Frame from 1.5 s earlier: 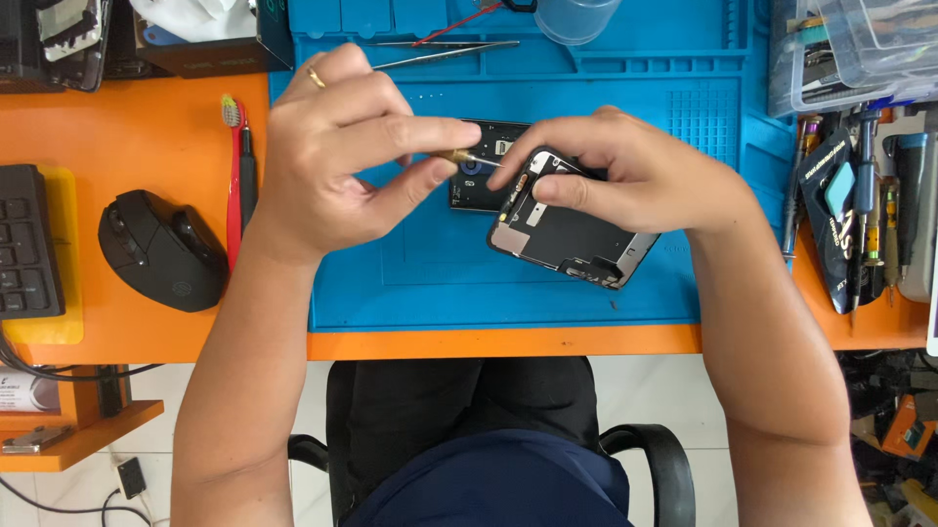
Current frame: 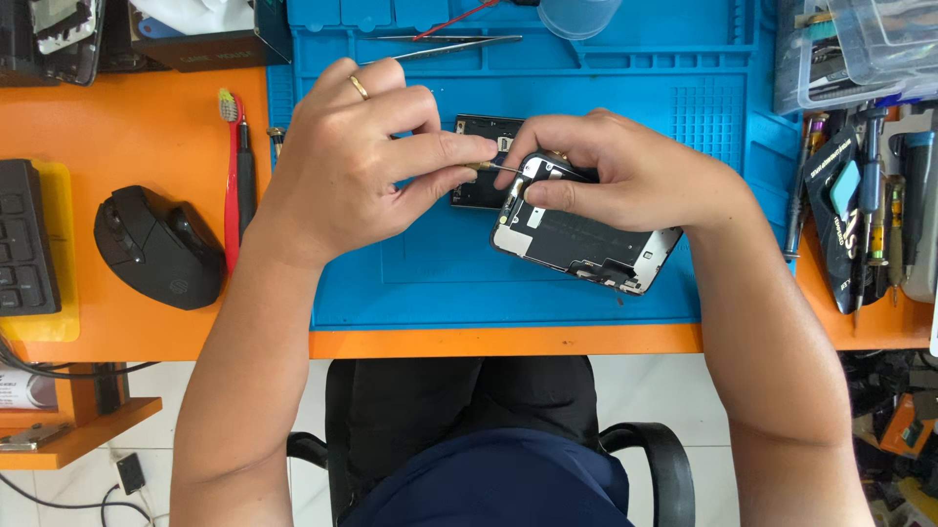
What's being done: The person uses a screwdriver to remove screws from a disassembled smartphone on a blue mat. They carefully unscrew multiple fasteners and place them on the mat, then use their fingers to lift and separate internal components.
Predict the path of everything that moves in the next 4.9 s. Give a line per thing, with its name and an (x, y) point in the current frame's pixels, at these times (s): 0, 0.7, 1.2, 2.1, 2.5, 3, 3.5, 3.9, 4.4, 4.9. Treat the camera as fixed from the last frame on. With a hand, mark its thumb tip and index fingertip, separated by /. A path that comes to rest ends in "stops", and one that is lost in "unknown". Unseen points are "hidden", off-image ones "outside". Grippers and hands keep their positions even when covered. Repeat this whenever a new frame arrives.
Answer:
brass-handled precision screwdriver: (478, 165) (479, 165) (479, 168) (479, 170) (488, 173) (488, 184) (474, 185) (472, 186) (455, 177) (345, 110)
left hand: (484, 165)/(492, 154) (484, 163)/(488, 152) (485, 165)/(491, 157) (482, 168)/(489, 157) (485, 154)/(480, 165) (485, 175)/(464, 179) (482, 186)/(481, 176) (476, 182)/(492, 176) (475, 197)/(490, 183) (350, 117)/(376, 100)
right hand: (529, 206)/(496, 186) (527, 203)/(498, 188) (525, 205)/(498, 194) (527, 209)/(500, 198) (527, 210)/(499, 202) (528, 219)/(505, 220) (524, 223)/(498, 217) (523, 224)/(498, 218) (524, 220)/(498, 214) (535, 191)/(505, 179)

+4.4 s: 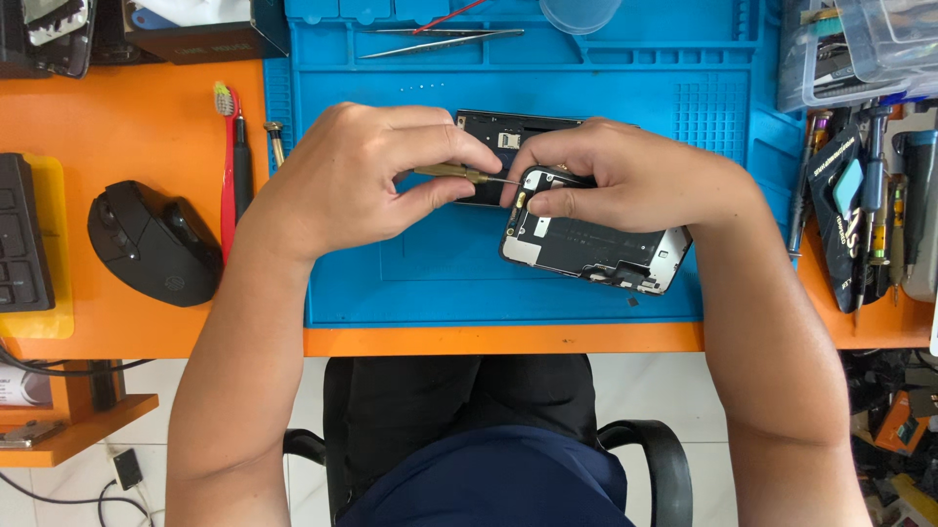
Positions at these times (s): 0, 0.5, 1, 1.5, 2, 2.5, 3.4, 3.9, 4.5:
brass-handled precision screwdriver: (457, 173) (345, 104) (345, 109) (345, 114) (363, 119) (349, 121) (485, 192) (497, 198) (472, 204)
smartphone display assembly: (594, 231) (596, 218) (594, 217) (593, 205) (593, 206) (593, 202) (603, 204) (603, 205) (603, 215)
left hand: (477, 193)/(493, 179) (350, 110)/(376, 93) (356, 120)/(390, 102) (352, 117)/(377, 93) (357, 128)/(388, 101) (355, 124)/(381, 98) (489, 204)/(490, 188) (490, 194)/(489, 189) (489, 226)/(498, 200)
right hand: (527, 216)/(500, 211) (538, 187)/(507, 175) (537, 186)/(507, 172) (537, 164)/(516, 156) (534, 166)/(514, 158) (537, 160)/(514, 151) (557, 197)/(531, 169) (551, 199)/(530, 175) (541, 212)/(525, 199)

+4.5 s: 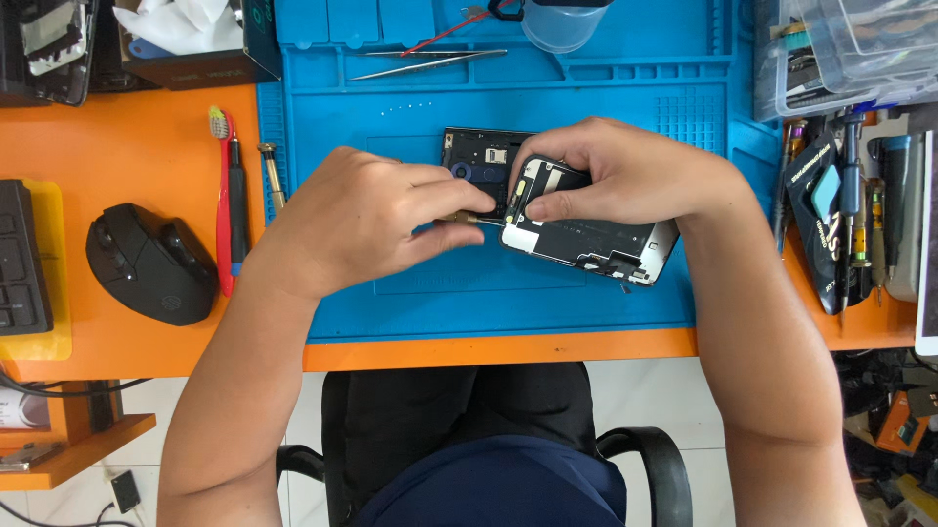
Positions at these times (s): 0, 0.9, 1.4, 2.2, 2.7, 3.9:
brass-handled precision screwdriver: (462, 217) (442, 219) (441, 217) (441, 199) (444, 202) (419, 181)
left hand: (479, 238)/(486, 213) (471, 239)/(477, 210) (470, 239)/(489, 213) (465, 215)/(470, 211) (467, 217)/(472, 213) (447, 195)/(459, 181)
right hand: (529, 223)/(514, 211) (520, 224)/(509, 211) (521, 221)/(506, 210) (528, 206)/(516, 187) stops

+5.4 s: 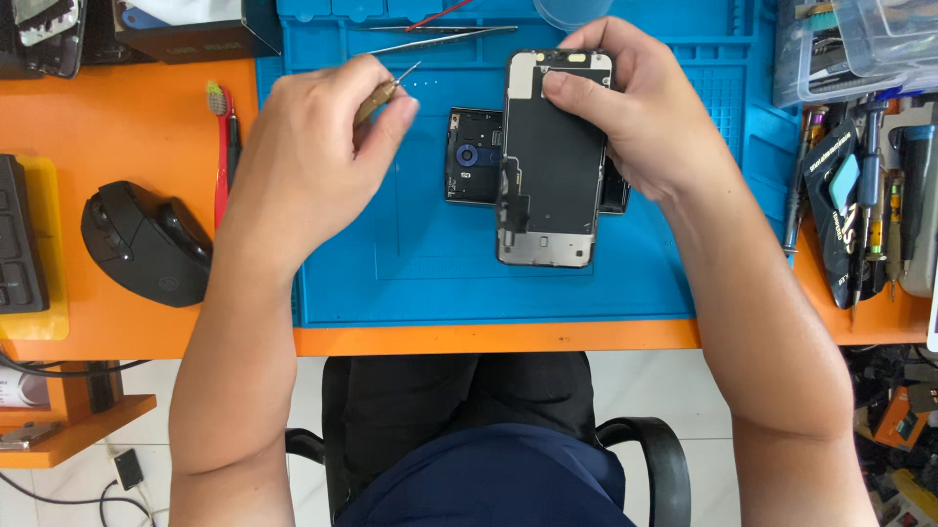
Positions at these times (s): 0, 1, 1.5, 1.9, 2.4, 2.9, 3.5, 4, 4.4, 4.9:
brass-handled precision screwdriver: (377, 98) (433, 144) (430, 141) (341, 93) (469, 188) (457, 176) (464, 182) (465, 186) (490, 209) (464, 208)
smartphone display assembly: (555, 158) (558, 154) (538, 135) (466, 122) (545, 257) (609, 227) (615, 240) (612, 242) (611, 248) (609, 254)
left hand: (410, 107)/(381, 128) (498, 190)/(475, 191) (481, 187)/(462, 187) (387, 127)/(385, 137) (509, 220)/(512, 219) (482, 199)/(488, 194) (492, 209)/(494, 198) (495, 208)/(494, 203) (498, 219)/(494, 221) (492, 237)/(492, 225)
right hand: (551, 85)/(568, 67) (559, 82)/(556, 54) (563, 63)/(566, 35) (544, 113)/(579, 77) (517, 267)/(505, 224) (540, 228)/(496, 220) (543, 251)/(499, 247) (542, 254)/(494, 246) (542, 268)/(499, 263) (538, 279)/(499, 274)

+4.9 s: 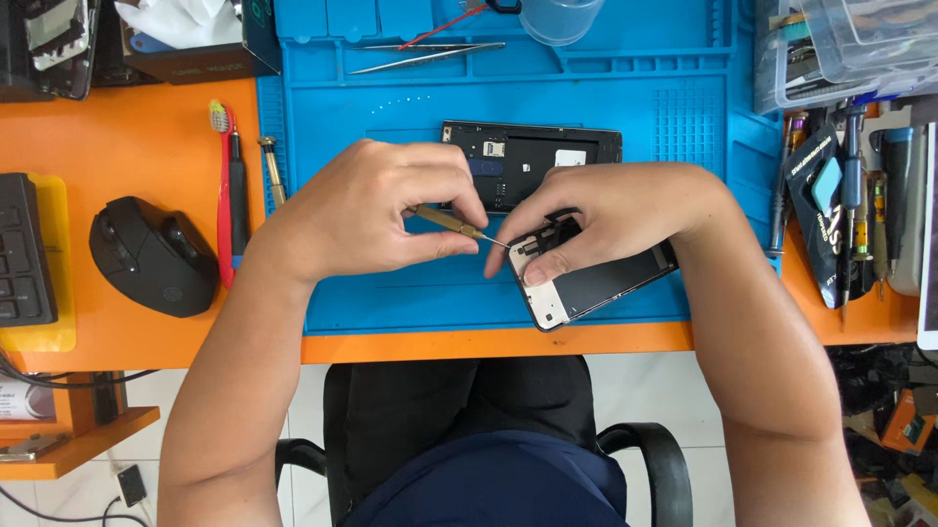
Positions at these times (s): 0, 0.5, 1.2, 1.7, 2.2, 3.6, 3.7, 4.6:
brass-handled precision screwdriver: (450, 222) (433, 219) (470, 239) (471, 237) (432, 186) (327, 127) (333, 129) (415, 151)
smartphone display assembly: (591, 263) (589, 266) (588, 270) (589, 267) (570, 225) (573, 176) (569, 179) (562, 180)
left hand: (478, 250)/(478, 238) (475, 241)/(485, 224) (472, 240)/(489, 229) (471, 239)/(489, 238) (442, 187)/(454, 190) (330, 131)/(348, 120) (340, 131)/(355, 122) (429, 147)/(449, 145)
right hand: (523, 289)/(487, 285) (522, 291)/(487, 287) (522, 293)/(486, 291) (522, 291)/(483, 283) (534, 237)/(504, 212) (535, 150)/(531, 117) (527, 149)/(522, 118) (515, 116)/(505, 113)

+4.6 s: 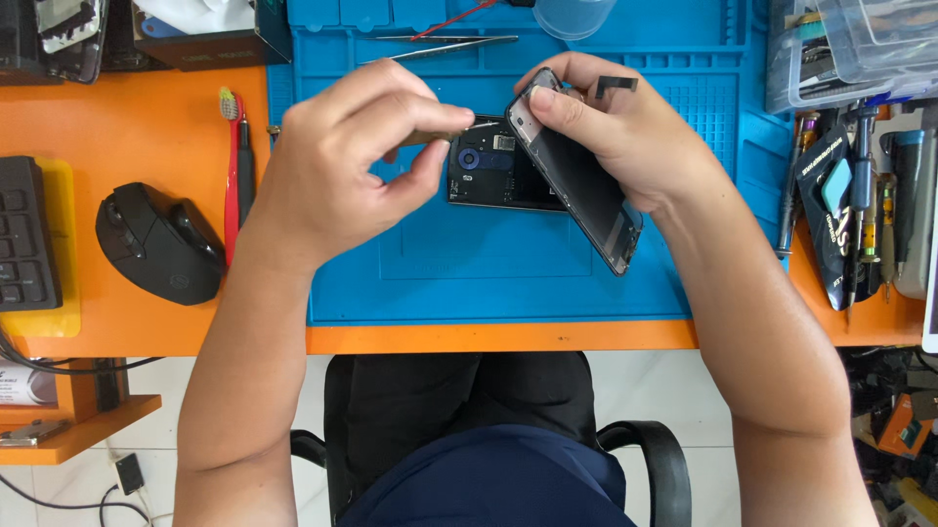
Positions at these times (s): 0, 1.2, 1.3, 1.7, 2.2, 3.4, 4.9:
brass-handled precision screwdriver: (431, 136) (477, 147) (478, 148) (440, 161) (435, 166) (428, 163) (342, 84)
left hand: (445, 133)/(466, 131) (459, 134)/(468, 152) (459, 140)/(470, 152) (460, 173)/(447, 159) (461, 189)/(462, 156) (453, 175)/(452, 167) (375, 93)/(367, 105)
right hand: (531, 104)/(520, 102) (521, 122)/(521, 112) (523, 125)/(523, 112) (517, 138)/(519, 122) (515, 143)/(517, 126) (518, 140)/(518, 121) (524, 145)/(511, 113)

